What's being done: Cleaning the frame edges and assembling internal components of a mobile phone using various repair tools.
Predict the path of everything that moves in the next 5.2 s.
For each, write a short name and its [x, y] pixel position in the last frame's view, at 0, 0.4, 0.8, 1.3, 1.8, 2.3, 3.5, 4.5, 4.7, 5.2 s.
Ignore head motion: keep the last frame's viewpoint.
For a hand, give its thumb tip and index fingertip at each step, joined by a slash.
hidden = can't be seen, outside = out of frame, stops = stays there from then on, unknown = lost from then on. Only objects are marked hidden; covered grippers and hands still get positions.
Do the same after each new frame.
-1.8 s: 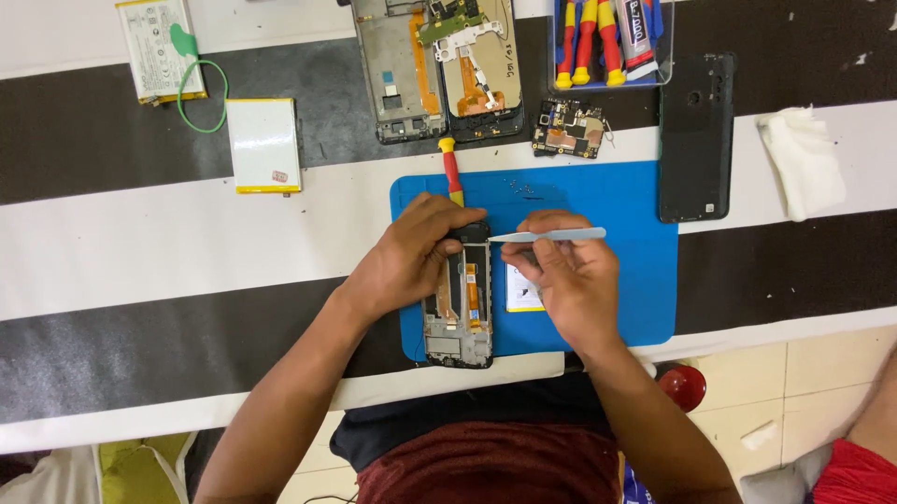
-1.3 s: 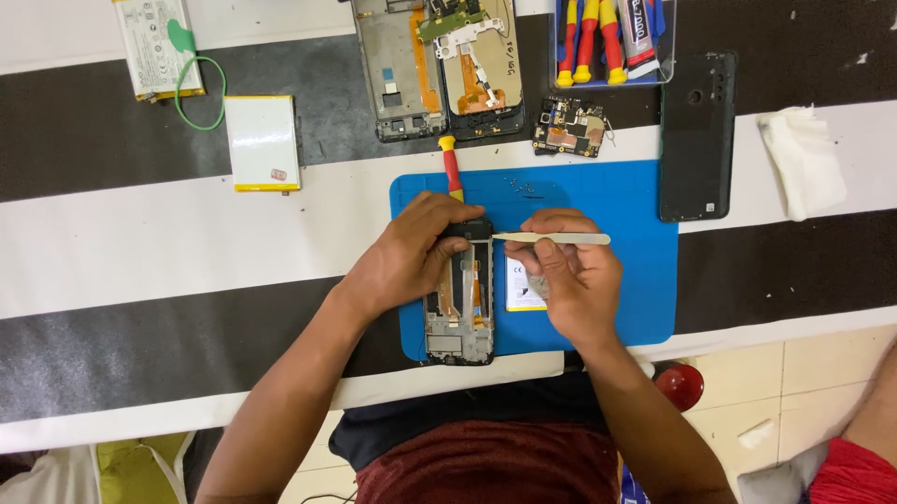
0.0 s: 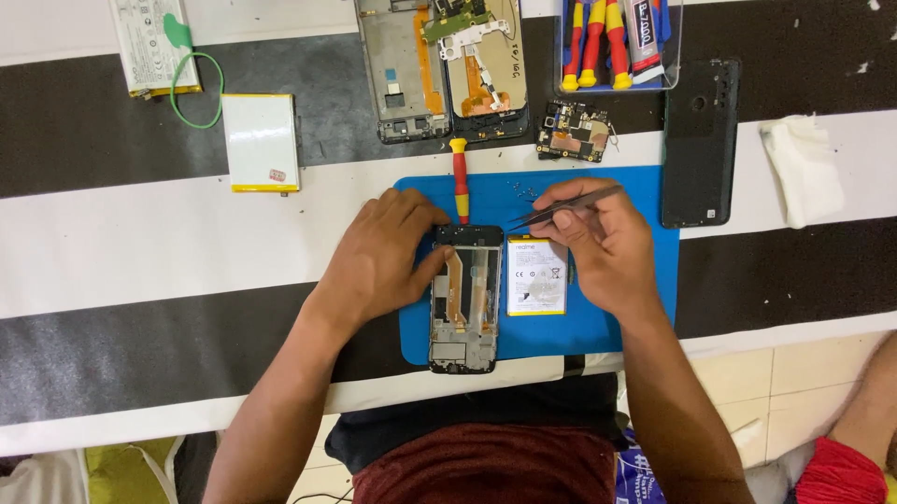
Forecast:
opened phone frame: [465, 300] [475, 299] [481, 290] [456, 281] [457, 284] [456, 285] [454, 288] [446, 289] [445, 290] [432, 290]
metal tweezers: [565, 206] [590, 210] [606, 234] [597, 247] [595, 247] [589, 269] [578, 221] [564, 280] [551, 297] [551, 297]
red and yellow screwdriver: [461, 183] [461, 183] [461, 183] [461, 183] [461, 183] [461, 183] [461, 183] [461, 183] [461, 183] [409, 185]
left hand: [448, 248]/[447, 222] [462, 249]/[465, 222] [465, 239]/[474, 210] [453, 221]/[474, 187] [461, 233]/[478, 197] [462, 234]/[479, 197] [463, 239]/[480, 200] [457, 242]/[471, 210] [455, 236]/[471, 201] [440, 239]/[453, 215]
right hand: [564, 215]/[558, 197] [585, 214]/[580, 200] [598, 234]/[603, 230] [593, 247]/[600, 243] [590, 248]/[595, 244] [584, 255]/[569, 259] [572, 222]/[569, 215] [557, 275]/[562, 222] [536, 226]/[554, 187] [452, 197]/[443, 134]

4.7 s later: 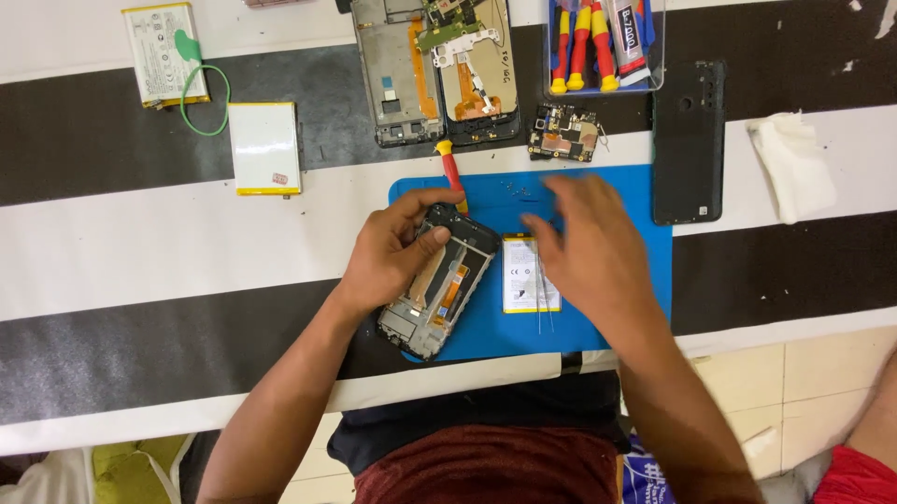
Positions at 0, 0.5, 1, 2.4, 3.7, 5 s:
opened phone frame: [439, 283] [426, 285] [402, 308] [446, 268] stops
red and yellow screwdriver: [454, 179] [402, 181] [364, 203] [535, 197] [527, 210] [519, 209]
left hand: [448, 230]/[462, 196] [434, 235]/[446, 212] [424, 266]/[445, 243] [452, 219]/[457, 195] [454, 219]/[457, 196] [443, 216]/[457, 193]
right hand: [528, 221]/[544, 183] [446, 195]/[436, 134] [392, 209]/[345, 167] [540, 203]/[590, 183] [530, 214]/[573, 197] [522, 218]/[559, 199]

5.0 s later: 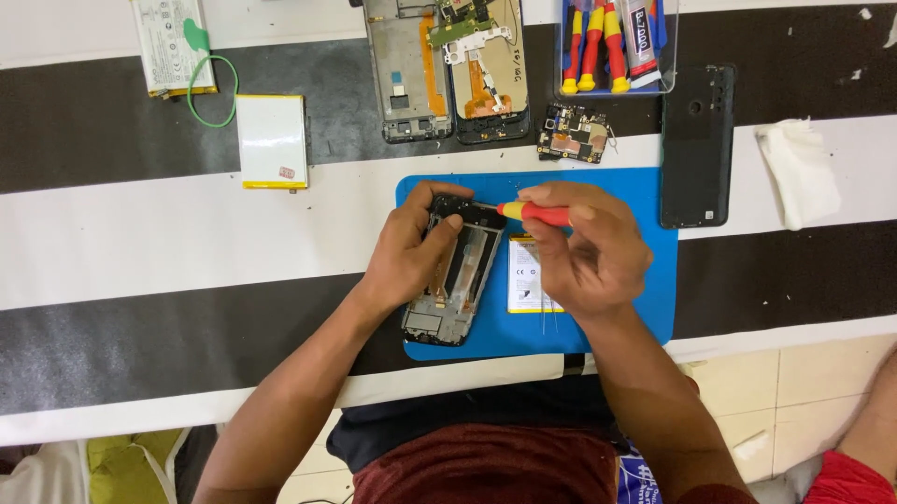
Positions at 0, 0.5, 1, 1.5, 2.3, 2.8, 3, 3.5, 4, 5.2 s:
red and yellow screwdriver: [535, 213] [522, 214] [512, 219] [506, 222] [522, 213] [514, 212] [506, 218] [501, 219] [509, 217] [513, 203]
left hand: [452, 217]/[467, 194] [450, 217]/[469, 190] [451, 216]/[467, 190] [451, 218]/[468, 192] [456, 219]/[473, 193] [447, 215]/[477, 192] [447, 215]/[474, 192] [449, 215]/[473, 194] [453, 218]/[476, 194] [447, 248]/[483, 192]
right hand: [533, 221]/[574, 204] [522, 221]/[551, 206] [508, 226]/[531, 219] [512, 231]/[518, 229] [527, 220]/[559, 206] [514, 218]/[548, 205] [505, 230]/[530, 215] [490, 239]/[517, 221] [509, 235]/[529, 235] [538, 210]/[531, 204]

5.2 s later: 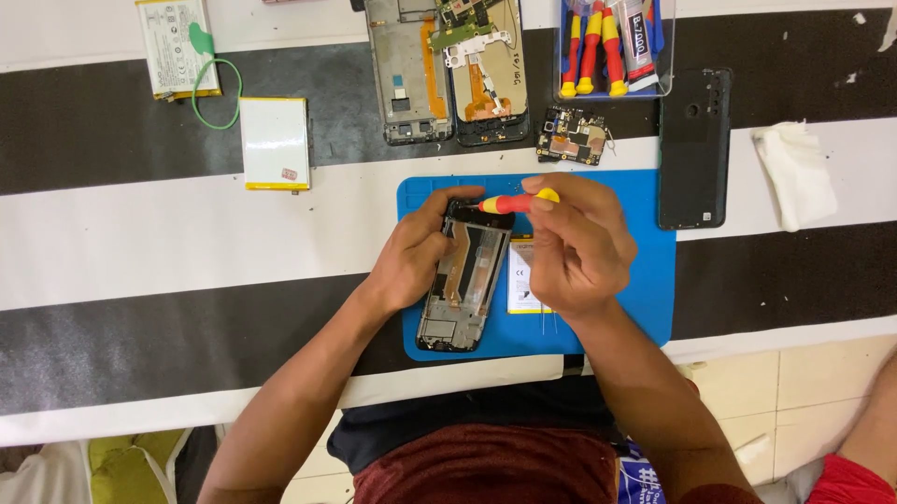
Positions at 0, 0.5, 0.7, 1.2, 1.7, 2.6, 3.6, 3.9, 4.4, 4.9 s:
metal tweezers: [548, 315] [548, 315] [548, 315] [548, 315] [548, 315] [548, 315] [548, 315] [548, 315] [548, 315] [542, 282]
red and yellow screwdriver: [513, 203] [523, 200] [524, 199] [529, 201] [522, 209] [523, 209] [533, 211] [580, 209] [590, 246] [598, 238]
left hand: [448, 249]/[483, 193] [451, 239]/[485, 191] [446, 229]/[481, 176] [446, 236]/[475, 181] [451, 230]/[477, 191] [452, 230]/[478, 194] [453, 230]/[477, 194] [457, 229]/[481, 189] [452, 227]/[477, 187] [461, 225]/[489, 179]
right hand: [538, 211]/[531, 204] [531, 210]/[565, 200] [526, 216]/[565, 201] [519, 211]/[564, 200] [518, 223]/[547, 219] [533, 210]/[552, 210] [516, 213]/[565, 208] [557, 196]/[604, 185] [558, 223]/[561, 185] [534, 305]/[559, 294]

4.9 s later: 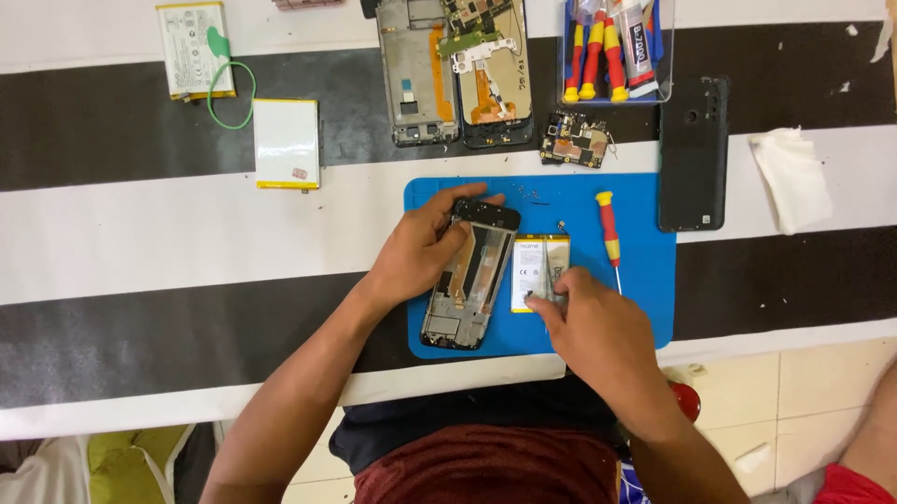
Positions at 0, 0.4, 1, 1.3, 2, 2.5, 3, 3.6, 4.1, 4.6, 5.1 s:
metal tweezers: [547, 274] [573, 264] [518, 200] [520, 197] [536, 194] [601, 173] [614, 172] [585, 193] [594, 182] [587, 192] [600, 185]
left hand: [466, 223]/[494, 179] [469, 230]/[496, 175] [461, 237]/[481, 187] [462, 235]/[482, 187] [462, 237]/[480, 187] [470, 232]/[496, 179] [471, 232]/[498, 179] [452, 230]/[469, 177] [477, 226]/[484, 185] [478, 228]/[485, 192] [482, 226]/[488, 192]
right hand: [536, 305]/[561, 294] [548, 260]/[554, 251] [504, 205]/[514, 198] [504, 204]/[511, 198] [517, 194]/[527, 191] [580, 171]/[583, 175] [591, 168]/[596, 170] [551, 201]/[565, 196] [564, 194]/[578, 185] [551, 211]/[567, 197] [565, 211]/[580, 197]

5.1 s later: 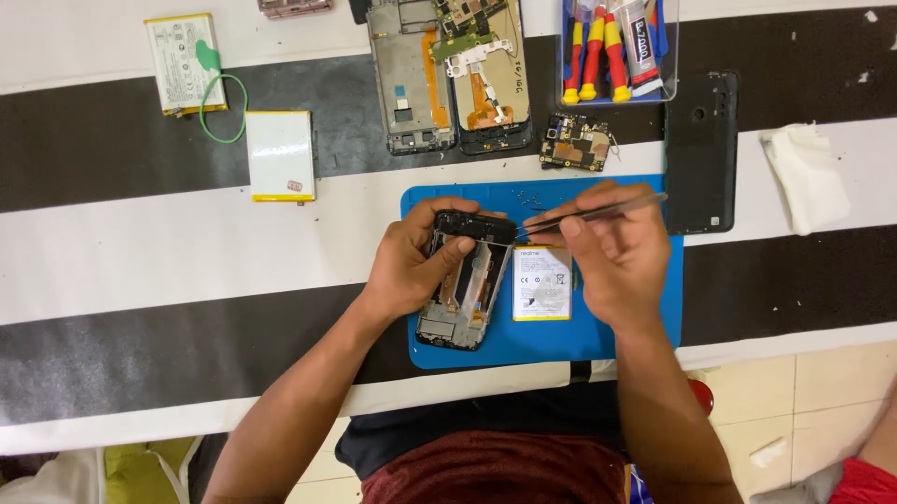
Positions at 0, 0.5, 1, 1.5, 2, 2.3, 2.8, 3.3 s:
metal tweezers: [594, 214] [593, 237] [581, 203] [577, 205] [605, 232] [600, 229] [586, 214] [582, 213]
right hand: [566, 222]/[581, 207] [563, 235]/[586, 227] [561, 212]/[566, 199] [562, 209]/[565, 196] [569, 235]/[589, 219] [565, 232]/[589, 214] [553, 221]/[577, 203] [547, 221]/[561, 204]

